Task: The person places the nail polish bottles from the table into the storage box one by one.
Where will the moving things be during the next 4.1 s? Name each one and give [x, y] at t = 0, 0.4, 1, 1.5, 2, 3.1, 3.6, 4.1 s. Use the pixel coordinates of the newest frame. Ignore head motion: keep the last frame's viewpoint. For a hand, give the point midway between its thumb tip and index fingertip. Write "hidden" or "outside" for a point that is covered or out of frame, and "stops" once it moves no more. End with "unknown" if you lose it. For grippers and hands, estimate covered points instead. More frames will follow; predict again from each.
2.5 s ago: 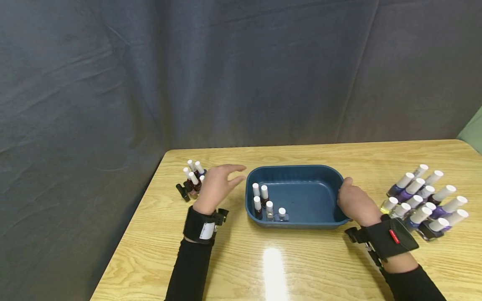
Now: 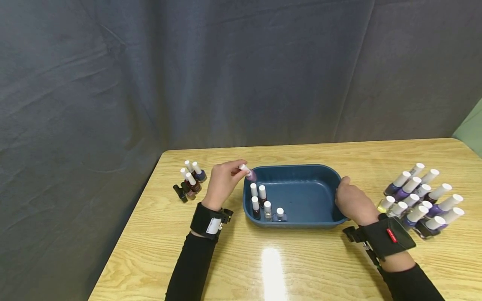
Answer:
lilac nail polish bottle with white cap: [249, 173] [251, 174] [252, 177] [252, 178] [253, 179] stops
left hand: [253, 167] [257, 168] [261, 173] [261, 175] [262, 176] [255, 170] [184, 170] [180, 185]

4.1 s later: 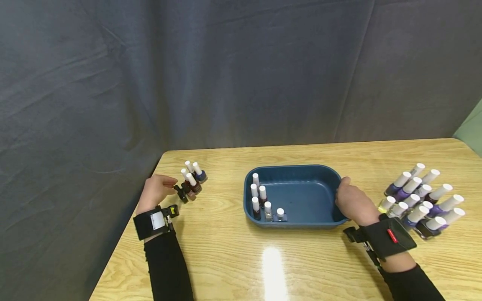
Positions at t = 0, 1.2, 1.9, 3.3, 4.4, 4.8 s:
black nail polish bottle with black cap: [181, 193] [161, 183] [218, 166] [264, 176] [263, 181] [263, 183]
left hand: [181, 185] [161, 176] [220, 159] [275, 174] [271, 182] [258, 162]

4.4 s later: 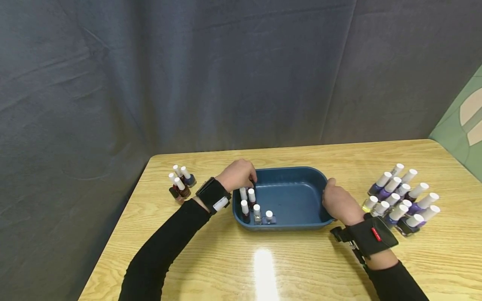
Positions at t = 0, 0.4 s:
left hand: [260, 184] [246, 165]

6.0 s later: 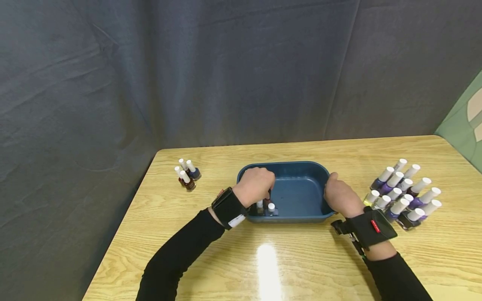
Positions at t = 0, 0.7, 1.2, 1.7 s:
left hand: [276, 194] [272, 196] [270, 185] [213, 150]

